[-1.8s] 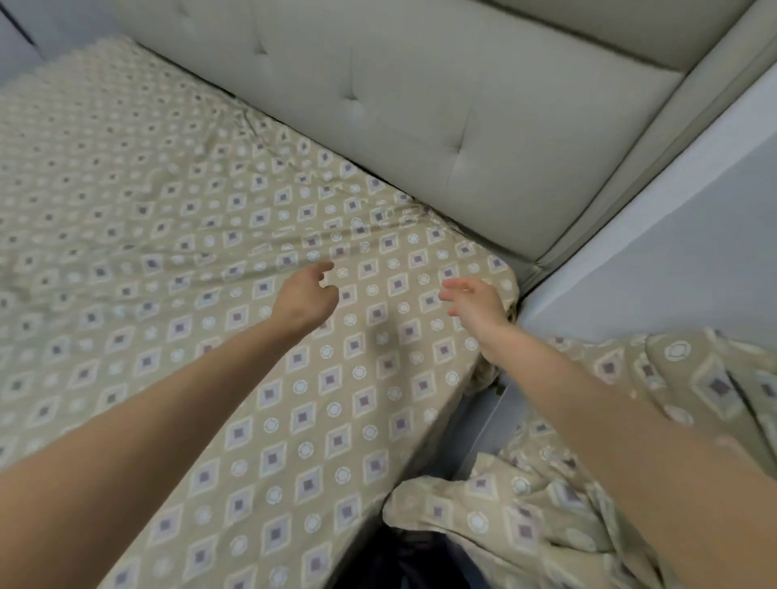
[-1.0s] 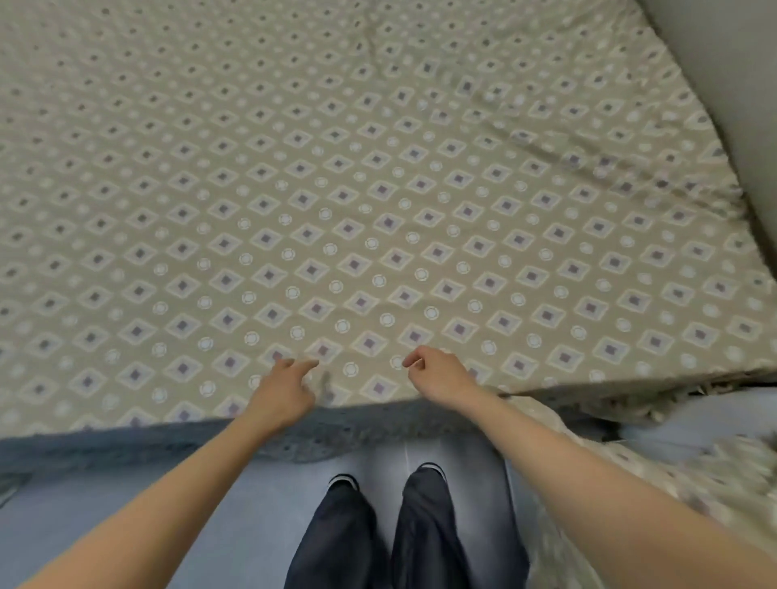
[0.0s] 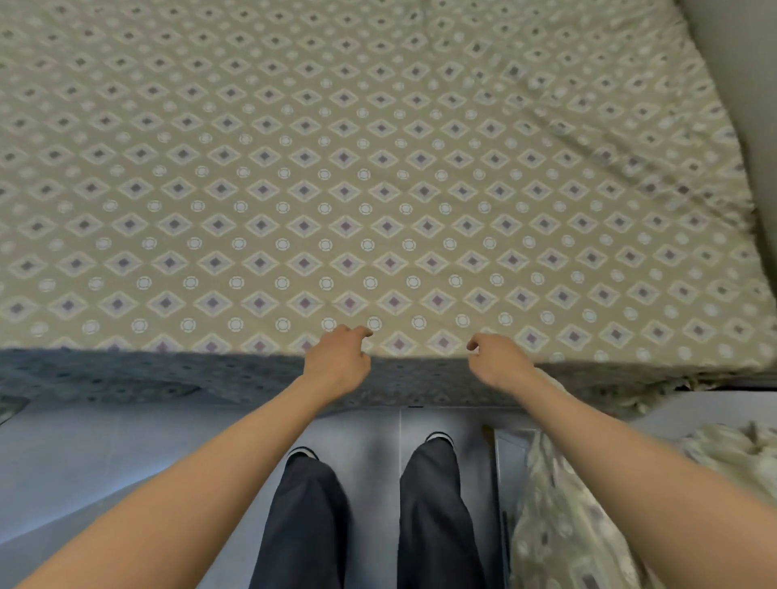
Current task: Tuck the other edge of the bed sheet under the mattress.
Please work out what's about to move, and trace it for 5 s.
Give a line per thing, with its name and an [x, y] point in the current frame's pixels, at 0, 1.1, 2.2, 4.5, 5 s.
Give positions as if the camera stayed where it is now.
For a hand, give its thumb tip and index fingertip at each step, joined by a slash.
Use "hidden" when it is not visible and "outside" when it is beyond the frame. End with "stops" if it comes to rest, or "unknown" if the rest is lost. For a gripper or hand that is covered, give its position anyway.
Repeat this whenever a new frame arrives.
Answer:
beige diamond-patterned bed sheet: [352, 170] [437, 219] [480, 223] hidden [554, 200]
left hand: [360, 347]/[369, 323] [446, 367]/[450, 368] [628, 352]/[620, 346] [732, 284]/[750, 270] [730, 287]/[756, 274]
right hand: [479, 353]/[470, 343] [566, 366]/[554, 372] [738, 363]/[720, 353] unknown

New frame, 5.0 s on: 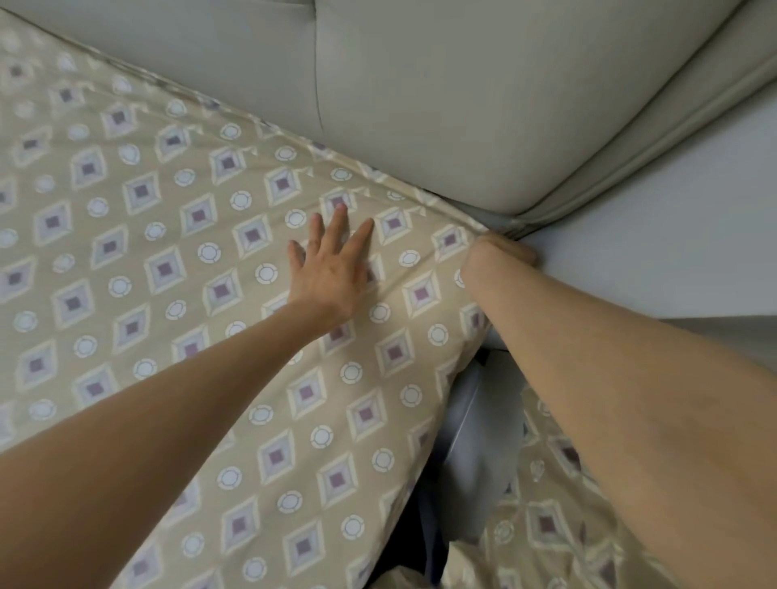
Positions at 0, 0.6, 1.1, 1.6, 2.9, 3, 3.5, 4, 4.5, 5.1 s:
beige diamond-patterned bed sheet: [182, 279] [111, 283] outside outside [130, 333] [141, 351] [95, 478] [133, 541] outside outside
left hand: [364, 260]/[365, 212] [269, 268]/[242, 216] [155, 243]/[50, 185] [164, 252]/[75, 172] [395, 310]/[374, 264] [417, 329]/[404, 283] [401, 497]/[356, 471] [365, 546]/[374, 543] outside outside
right hand: [483, 248]/[480, 257] [434, 236]/[449, 208] [197, 181]/[168, 136] [133, 108]/[180, 88] [424, 217]/[446, 220] [441, 221]/[456, 222] [428, 398]/[403, 374] [445, 425]/[439, 429] [373, 538]/[368, 523] outside

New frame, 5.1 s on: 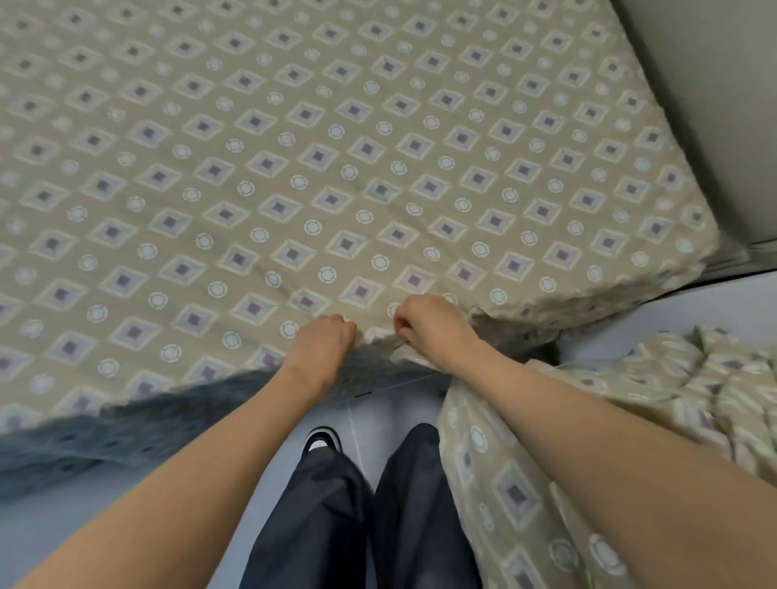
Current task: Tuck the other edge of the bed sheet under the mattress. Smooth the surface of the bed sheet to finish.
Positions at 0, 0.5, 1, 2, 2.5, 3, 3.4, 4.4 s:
beige diamond-patterned bed sheet: [303, 164] [256, 162] [127, 60] [127, 60] [127, 60] [127, 60] [127, 60] outside
left hand: [325, 343]/[339, 336] [319, 355]/[329, 341] outside unknown
right hand: [410, 323]/[405, 328] [394, 339]/[385, 333] [249, 267]/[236, 265] unknown

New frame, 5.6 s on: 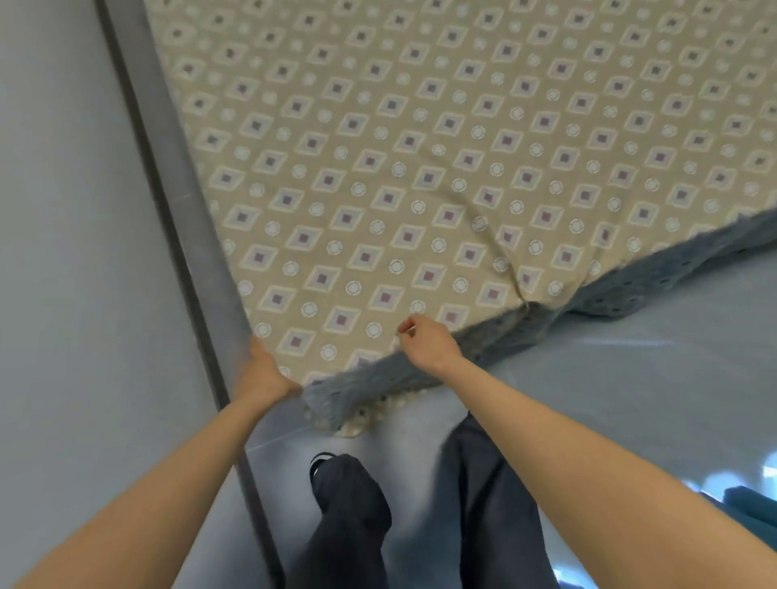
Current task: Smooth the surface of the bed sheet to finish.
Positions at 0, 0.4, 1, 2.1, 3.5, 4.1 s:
beige diamond-patterned bed sheet: [461, 146] [396, 192] [382, 186] outside stops
left hand: [306, 391]/[258, 341] [297, 389]/[280, 375] [259, 398]/[249, 407] outside outside outside
right hand: [407, 332]/[401, 331] [364, 352]/[367, 341] [355, 340]/[360, 337] outside outside outside

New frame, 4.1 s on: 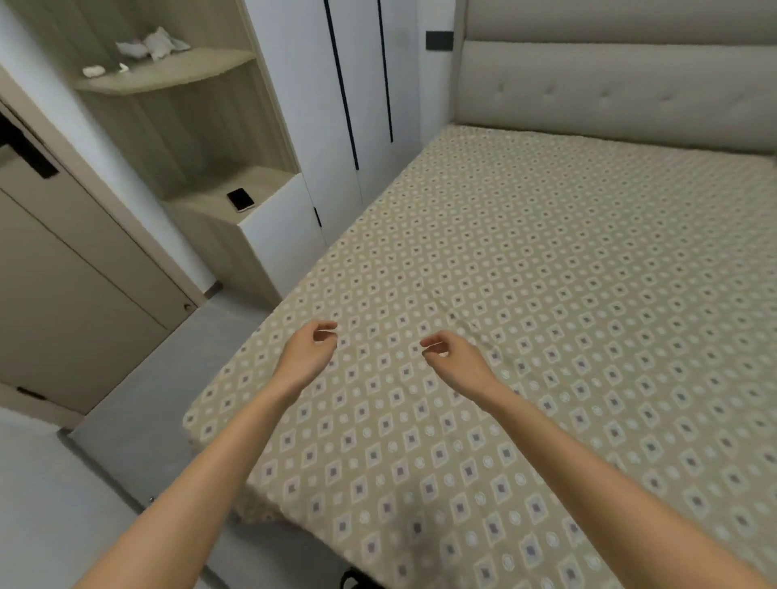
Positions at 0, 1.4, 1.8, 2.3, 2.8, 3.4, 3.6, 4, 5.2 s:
beige diamond-patterned bed sheet: [534, 291] [534, 291] [534, 291] [534, 291] [412, 352] [401, 357] [402, 357] [402, 350] [411, 350]
left hand: [330, 333]/[335, 322] [280, 300]/[296, 300] [288, 343]/[304, 339] [309, 380]/[326, 371] [317, 390]/[321, 395] [318, 387]/[331, 390] [324, 387]/[332, 390] [334, 390]/[329, 388] [363, 363]/[370, 367]
right hand: [431, 349]/[421, 341] [312, 357]/[320, 353] [309, 404]/[322, 400] [328, 435]/[343, 423] [339, 452]/[341, 444] [339, 445]/[337, 444] [337, 443]/[335, 443] [340, 423]/[339, 424] [391, 387]/[392, 389]

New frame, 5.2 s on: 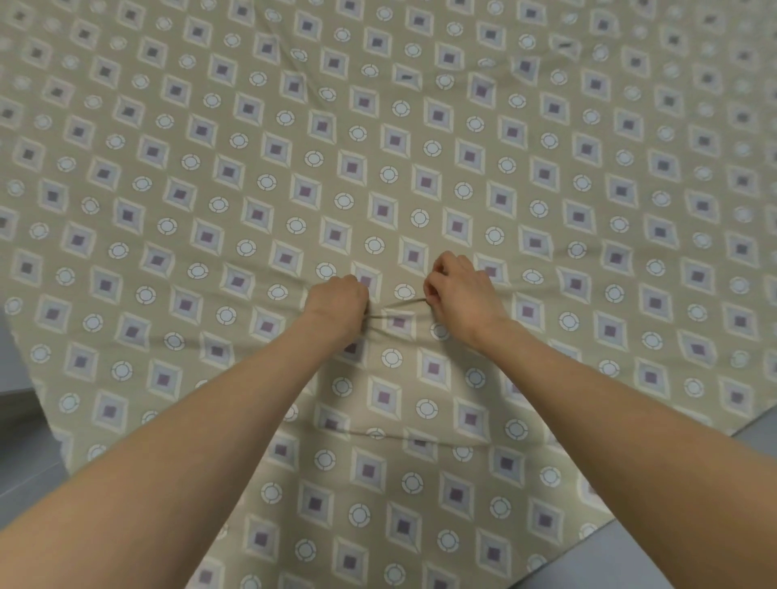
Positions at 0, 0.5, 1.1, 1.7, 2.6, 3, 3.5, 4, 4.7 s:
beige diamond-patterned bed sheet: [388, 206] [386, 247] [329, 379] [299, 445] outside [237, 559] outside outside outside
left hand: [345, 309]/[355, 303] [343, 367]/[351, 333] [279, 427]/[300, 396] [283, 493]/[282, 464] [228, 558]/[256, 519] [241, 528]/[262, 505] [241, 576]/[241, 550] outside/[218, 585] outside
right hand: [433, 286]/[430, 288] [441, 353]/[426, 332] [424, 460]/[411, 425] [379, 508]/[391, 466] [345, 587]/[343, 583] [360, 580]/[357, 562] outside/[345, 588] outside outside

